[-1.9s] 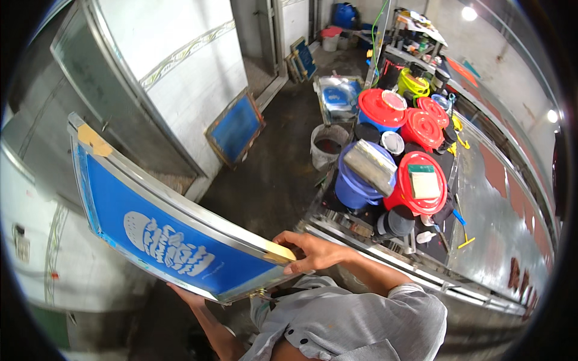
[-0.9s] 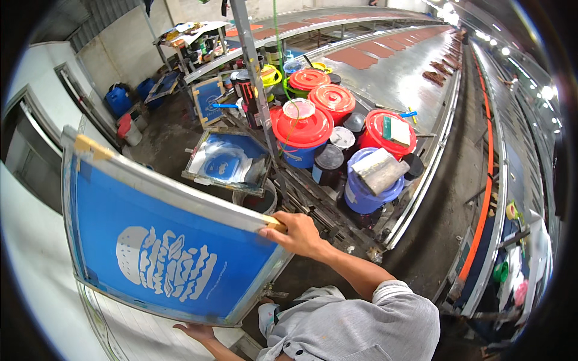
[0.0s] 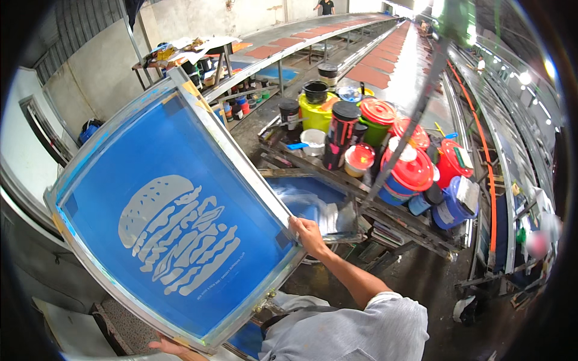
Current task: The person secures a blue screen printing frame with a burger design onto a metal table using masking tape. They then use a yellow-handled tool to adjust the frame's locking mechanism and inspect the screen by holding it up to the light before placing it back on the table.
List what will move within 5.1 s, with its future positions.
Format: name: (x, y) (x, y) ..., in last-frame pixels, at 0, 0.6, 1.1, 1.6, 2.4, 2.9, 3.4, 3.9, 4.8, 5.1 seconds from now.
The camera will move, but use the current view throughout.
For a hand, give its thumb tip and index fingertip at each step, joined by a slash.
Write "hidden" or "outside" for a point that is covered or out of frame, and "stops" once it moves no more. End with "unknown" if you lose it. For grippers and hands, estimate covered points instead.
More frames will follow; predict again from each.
blue screen printing frame with burger design: (176, 224) (143, 151) (173, 129) (239, 111) (280, 79) (323, 57) (371, 78) stops
left hand: (148, 344)/(157, 318) (84, 233)/(105, 212) (126, 132)/(139, 121) (209, 120)/(226, 126) (267, 98)/(275, 107) (253, 106)/(252, 115) (265, 113)/(261, 116) (300, 91)/(297, 94) (268, 117)/(270, 123) (244, 130)/(246, 138)
right hand: (295, 219)/(293, 231) (233, 185)/(232, 199) (206, 191)/(205, 202) (224, 173)/(219, 176) (260, 115)/(255, 118) (309, 81)/(308, 85) (351, 91)/(350, 97) (352, 95)/(351, 99) (241, 135)/(243, 134) (229, 145)/(232, 144)

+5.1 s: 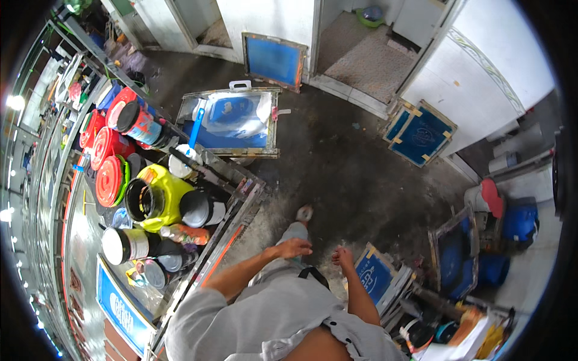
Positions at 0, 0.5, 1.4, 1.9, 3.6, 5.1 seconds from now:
left hand: (310, 252)/(309, 247) (360, 140)/(355, 140) (280, 58)/(276, 64) (215, 77)/(216, 81) (120, 75)/(120, 76) (94, 63)/(95, 64)
right hand: (339, 246)/(335, 251) (393, 187)/(391, 194) (319, 53)/(321, 56) (259, 43)/(262, 44) (135, 46)/(137, 45) (115, 49)/(115, 49)

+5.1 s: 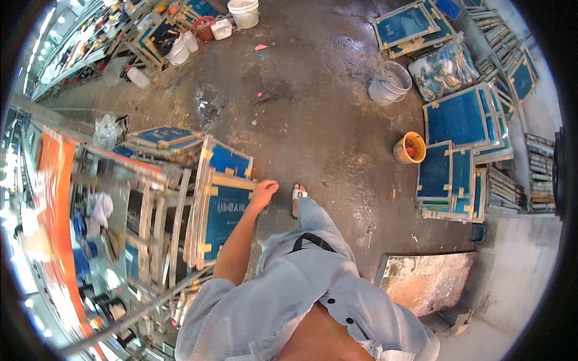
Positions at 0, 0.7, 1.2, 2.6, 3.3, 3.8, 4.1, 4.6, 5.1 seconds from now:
left hand: (277, 185)/(276, 183) (264, 73)/(262, 77) (268, 27)/(266, 29) outside outside (142, 2)/(142, 4) (131, 7)/(132, 8) (118, 15)/(119, 16) (86, 29)/(86, 30)
right hand: (350, 267)/(348, 271) (335, 88)/(338, 93) (328, 19)/(329, 21) outside outside outside outside (114, 6)/(116, 6) (121, 8)/(122, 8)

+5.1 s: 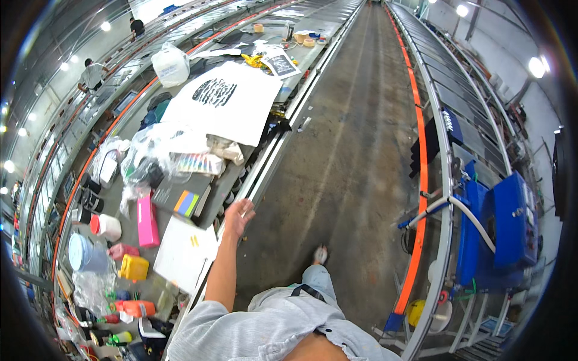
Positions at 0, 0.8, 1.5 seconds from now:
white sheet with black burger print: (219, 99) (219, 111) (276, 51)
left hand: (239, 200)/(244, 199) (203, 144)/(201, 147) (372, 114)/(363, 143)
right hand: (349, 315)/(348, 318) (329, 84)/(327, 86) (249, 99)/(251, 109)

